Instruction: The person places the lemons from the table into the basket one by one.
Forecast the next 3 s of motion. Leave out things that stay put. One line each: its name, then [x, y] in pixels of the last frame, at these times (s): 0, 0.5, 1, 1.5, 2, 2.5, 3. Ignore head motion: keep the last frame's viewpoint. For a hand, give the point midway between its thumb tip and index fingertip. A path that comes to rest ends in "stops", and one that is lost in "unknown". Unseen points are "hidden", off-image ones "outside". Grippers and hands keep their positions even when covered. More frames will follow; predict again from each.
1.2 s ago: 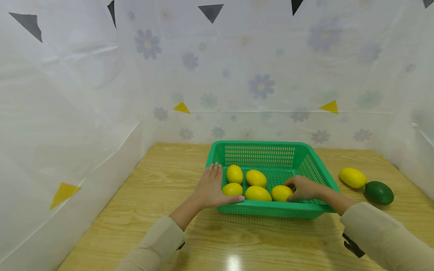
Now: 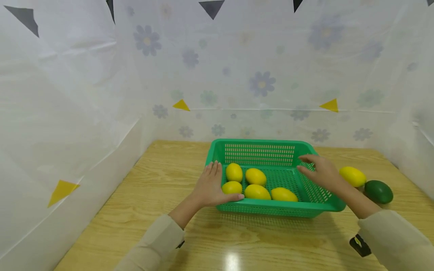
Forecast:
right hand: [300, 163] [312, 162] [324, 161] [335, 162] [339, 165] [346, 169] [351, 173]

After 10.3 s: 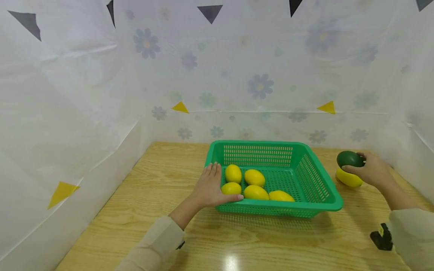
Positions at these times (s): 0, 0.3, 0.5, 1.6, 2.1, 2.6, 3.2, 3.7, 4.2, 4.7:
dark green lemon: [351, 160] [342, 158] [337, 157] [315, 156] [301, 164] [296, 177] [293, 185] [293, 189] [297, 192] [297, 192]
right hand: [352, 160] [344, 157] [339, 157] [315, 157] [303, 164] [297, 176] [294, 186] [294, 189] [295, 173] [304, 164]

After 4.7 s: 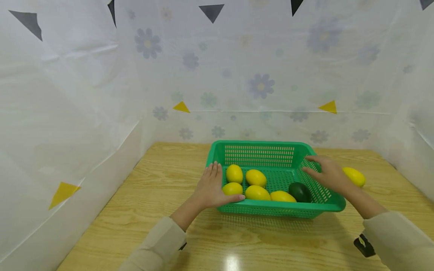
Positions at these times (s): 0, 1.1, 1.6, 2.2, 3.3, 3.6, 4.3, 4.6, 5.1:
yellow lemon: [353, 177] [353, 177] [353, 177] [353, 177] [348, 176] [348, 175] [348, 175] [348, 175] [344, 169]
right hand: [306, 164] [336, 157] [341, 160] [345, 165] [353, 170] [354, 171] unknown

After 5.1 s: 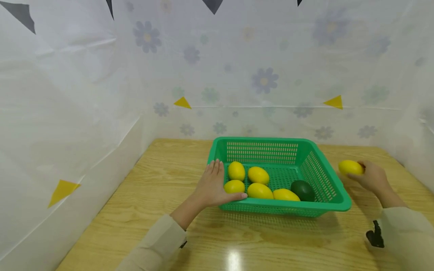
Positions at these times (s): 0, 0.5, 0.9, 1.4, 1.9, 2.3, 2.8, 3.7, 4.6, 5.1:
yellow lemon: [351, 169] [349, 165] [349, 162] [349, 159] [345, 155] [343, 153] [336, 149] [319, 148] [296, 155] [284, 166]
right hand: [355, 169] [352, 165] [352, 163] [352, 159] [347, 155] [346, 152] [339, 149] [322, 148] [299, 155] [288, 166]

